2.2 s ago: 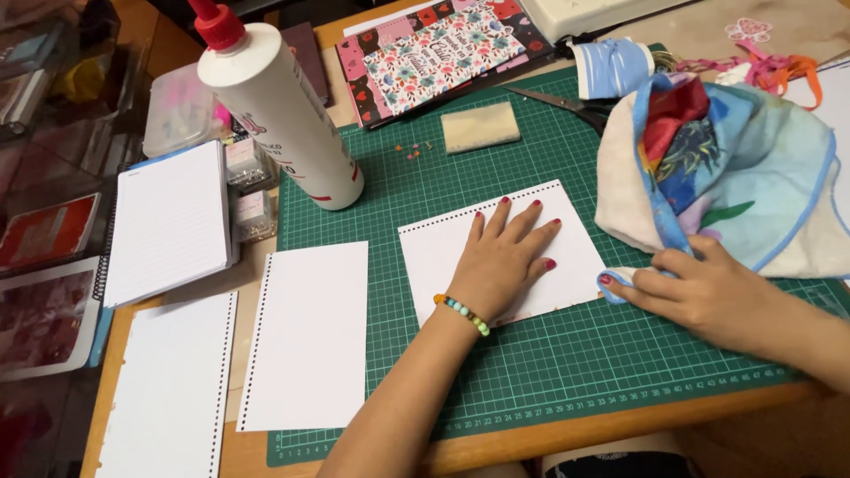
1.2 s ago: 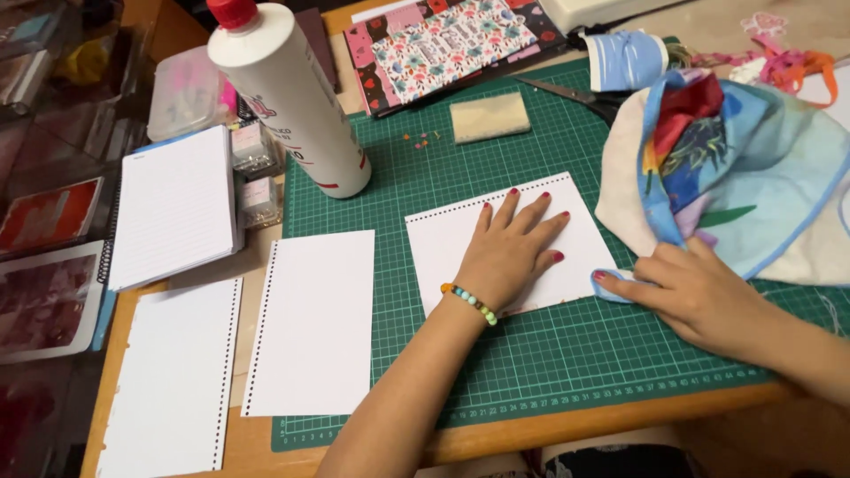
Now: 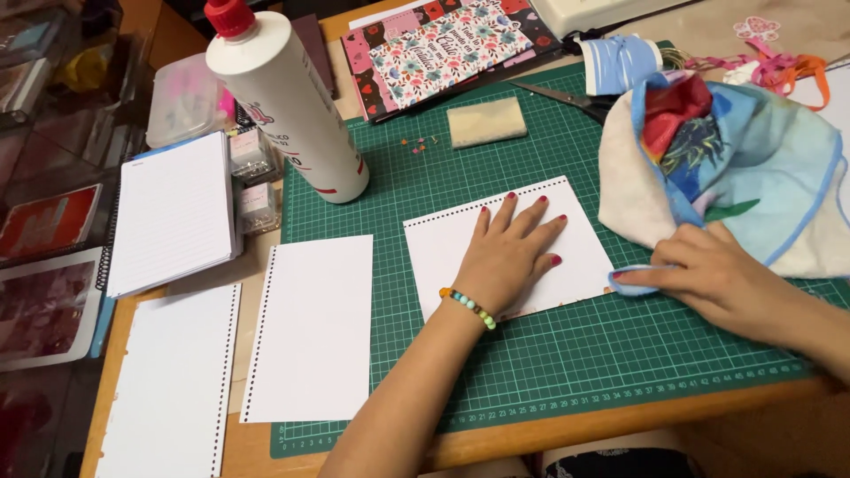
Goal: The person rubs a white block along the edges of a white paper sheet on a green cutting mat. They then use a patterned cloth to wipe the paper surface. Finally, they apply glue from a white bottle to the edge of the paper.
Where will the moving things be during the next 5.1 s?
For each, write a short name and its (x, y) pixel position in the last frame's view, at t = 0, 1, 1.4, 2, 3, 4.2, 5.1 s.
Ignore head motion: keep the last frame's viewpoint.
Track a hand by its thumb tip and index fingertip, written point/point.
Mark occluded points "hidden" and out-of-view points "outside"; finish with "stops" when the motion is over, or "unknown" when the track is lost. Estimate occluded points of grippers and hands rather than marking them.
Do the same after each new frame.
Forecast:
colorful patterned cloth with blue trim: (721, 175) (722, 177) (719, 175) (689, 207) (714, 182) (711, 190) (703, 183)
left hand: (556, 258)/(562, 218) (555, 259)/(560, 219) (553, 252)/(562, 218) (520, 265)/(528, 225) stops
right hand: (662, 286)/(617, 277) (659, 281)/(606, 266) (669, 279)/(632, 262) (569, 309)/(534, 297) (699, 282)/(653, 276) (645, 295)/(606, 267) (645, 272)/(621, 247)

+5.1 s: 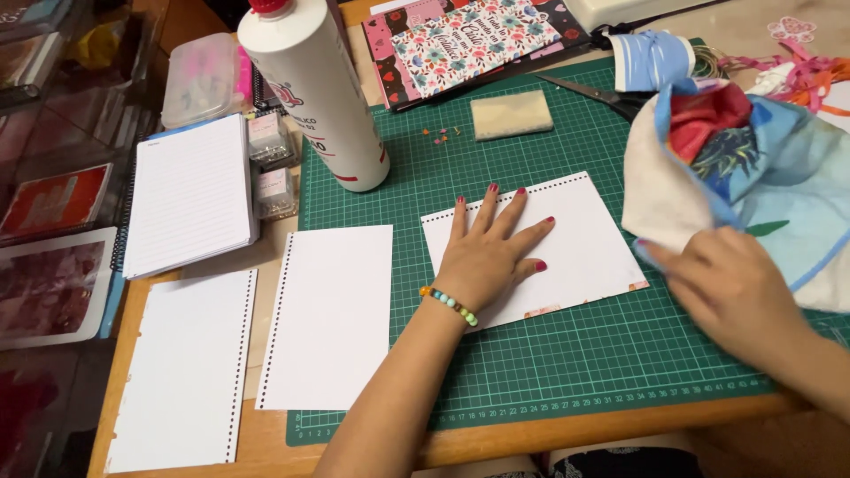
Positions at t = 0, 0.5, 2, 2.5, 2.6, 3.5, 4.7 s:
colorful patterned cloth with blue trim: (737, 186) (737, 184) (757, 188) (749, 210) (756, 201) (716, 196) (672, 211)
left hand: (543, 262)/(550, 220) (543, 264)/(549, 221) (686, 101)/(685, 112) (676, 144)/(685, 149) (678, 147)/(674, 157) (509, 260)/(533, 232) (515, 263)/(536, 232)
right hand: (670, 274)/(647, 248) (688, 291)/(657, 269) (786, 204)/(797, 208) (722, 182)/(710, 160) (680, 205)/(697, 168) (644, 305)/(627, 302) (581, 327)/(557, 316)

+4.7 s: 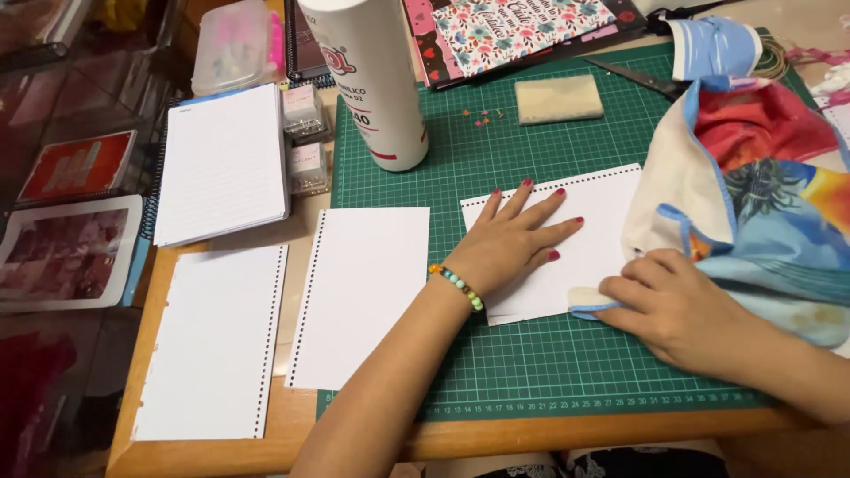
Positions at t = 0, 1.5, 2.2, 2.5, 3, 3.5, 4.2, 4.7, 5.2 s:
colorful patterned cloth with blue trim: (737, 206) (705, 196) (661, 192) (647, 192) (650, 191) (641, 192) (646, 190) (641, 197) (637, 194)
left hand: (556, 253)/(580, 221) (605, 315)/(589, 275) (676, 367)/(613, 295) (674, 370)/(613, 297) (675, 373)/(611, 293) (675, 375)/(612, 291) (670, 371)/(613, 299) (679, 379)/(613, 285) (672, 372)/(611, 291)
right hand: (624, 323)/(599, 310) (657, 249)/(631, 226) (552, 307)/(518, 308) (530, 314)/(499, 317) (534, 305)/(507, 315) (529, 303)/(504, 310) (547, 319)/(536, 316) (549, 300)/(510, 303) (520, 310)/(488, 321)

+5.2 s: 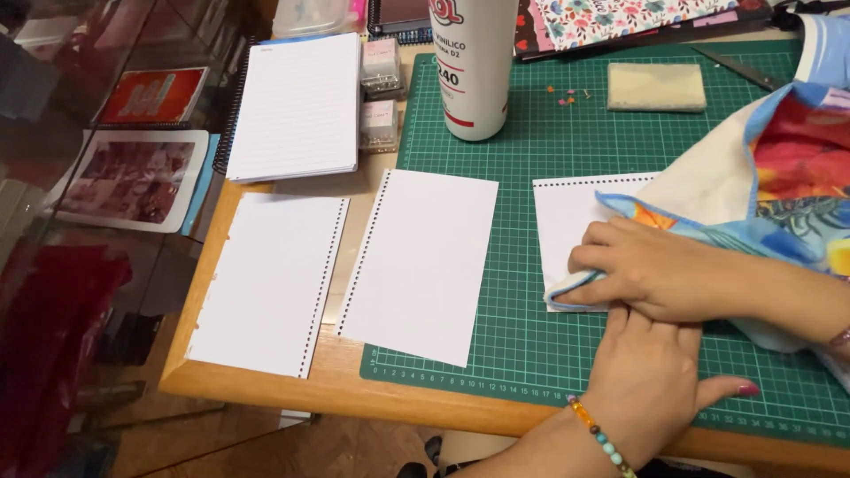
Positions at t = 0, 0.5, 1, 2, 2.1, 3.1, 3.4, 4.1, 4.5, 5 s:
colorful patterned cloth with blue trim: (750, 193) (751, 192) (746, 192) (758, 202) (761, 208) (735, 193) stops
right hand: (588, 296)/(551, 303) (597, 285)/(565, 297) (600, 275)/(562, 294) (594, 303)/(553, 309) (602, 270)/(559, 274) (607, 302)/(585, 299) (584, 289)/(543, 304) (579, 281)/(540, 288) (578, 289)/(542, 305) (610, 313)/(575, 309)

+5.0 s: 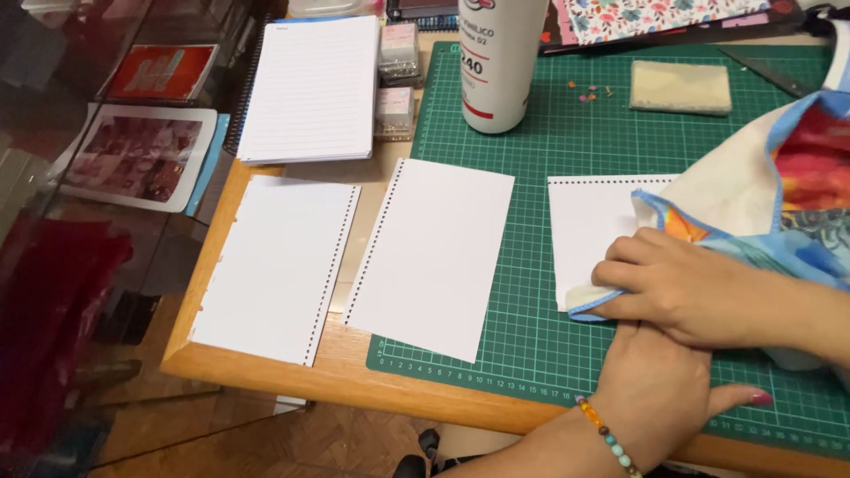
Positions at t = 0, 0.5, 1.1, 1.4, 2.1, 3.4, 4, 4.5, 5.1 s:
colorful patterned cloth with blue trim: (764, 202) (766, 207) (768, 209) (772, 204) (760, 208) (835, 185) (769, 194) (728, 193) (713, 206)
white hole-punched paper sheet: (648, 242) (648, 240) (650, 241) (648, 243) (651, 244) (667, 246) (646, 244) stops
left hand: (761, 395)/(698, 305) (761, 396)/(703, 287) (761, 394)/(708, 294) (764, 400)/(705, 288) (769, 401)/(703, 299) (667, 287)/(654, 293) (563, 202)/(570, 155) (565, 205)/(563, 159) (566, 202)/(563, 162)
right hand: (628, 313)/(592, 308) (632, 278)/(592, 292) (596, 296)/(550, 300) (608, 285)/(569, 296) (614, 273)/(576, 283) (695, 191)/(706, 173) (591, 258)/(555, 240) (595, 283)/(556, 287) (603, 298)/(565, 301)

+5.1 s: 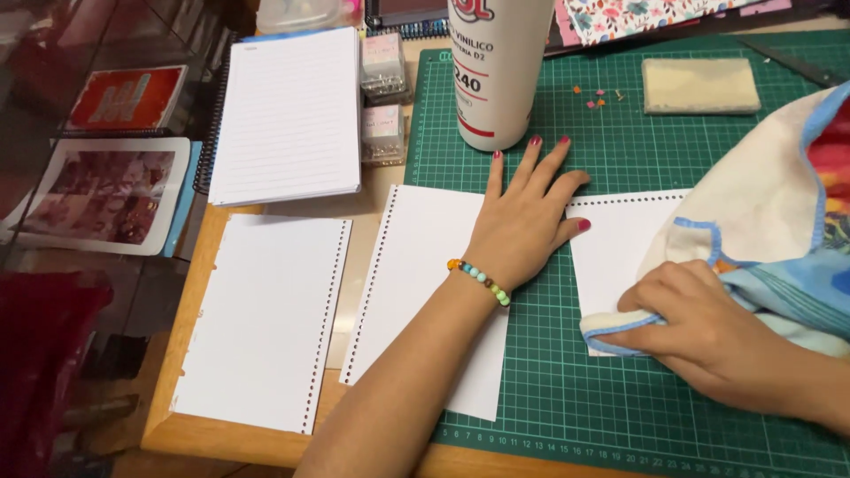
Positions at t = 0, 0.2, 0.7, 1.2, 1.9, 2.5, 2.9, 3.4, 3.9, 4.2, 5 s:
colorful patterned cloth with blue trim: (768, 232) (760, 241) (741, 250) (742, 249) (750, 249) (755, 244) (756, 245) (754, 247) (752, 248) (747, 247) (743, 249)
white hole-punched paper sheet: (683, 270) (683, 268) (683, 265) (687, 261) (691, 259) stops
right hand: (642, 339)/(597, 342) (655, 353)/(616, 344) (651, 360)/(621, 363) (670, 368)/(627, 359) (678, 371)/(642, 357) (692, 361)/(646, 352) (687, 363)/(645, 346) (684, 372)/(642, 355) (682, 371)/(650, 360) (680, 366)/(639, 357) (681, 373)/(632, 350)

